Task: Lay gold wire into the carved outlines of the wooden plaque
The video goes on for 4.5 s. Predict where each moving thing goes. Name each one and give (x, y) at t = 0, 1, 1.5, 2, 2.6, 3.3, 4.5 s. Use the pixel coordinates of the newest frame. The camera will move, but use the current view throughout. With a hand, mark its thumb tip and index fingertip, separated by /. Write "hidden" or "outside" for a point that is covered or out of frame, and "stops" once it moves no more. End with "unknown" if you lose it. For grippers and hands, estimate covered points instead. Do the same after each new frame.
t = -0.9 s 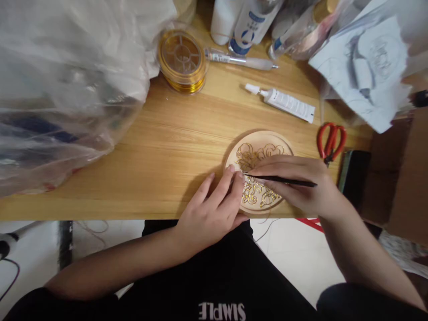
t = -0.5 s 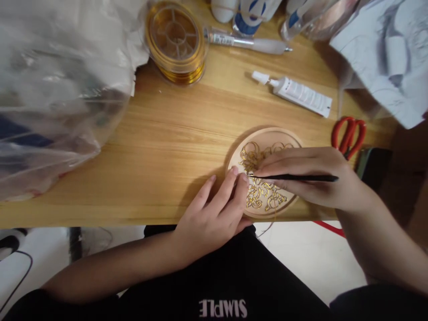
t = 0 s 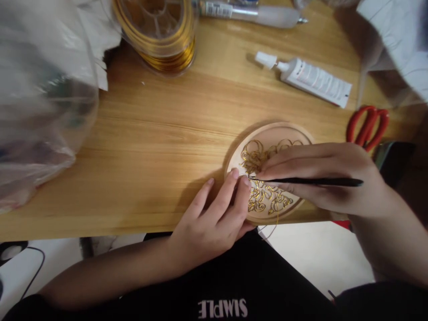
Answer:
black tweezers: (306, 181) (308, 183) (308, 197) (301, 203) (299, 204) (301, 206) (287, 208)
strand of gold wire: (276, 223) (267, 223) (266, 221) (260, 226) (250, 223) (247, 226) (240, 225)
left hand: (256, 226)/(249, 187) (255, 226)/(248, 188) (254, 225)/(249, 188) (263, 238)/(249, 188) (250, 232)/(251, 187) unknown
right hand: (285, 186)/(263, 183) (276, 187)/(264, 183) (268, 192)/(259, 187) (267, 192)/(261, 188) (267, 194)/(262, 189) (267, 194)/(264, 189) (262, 191)/(256, 189)

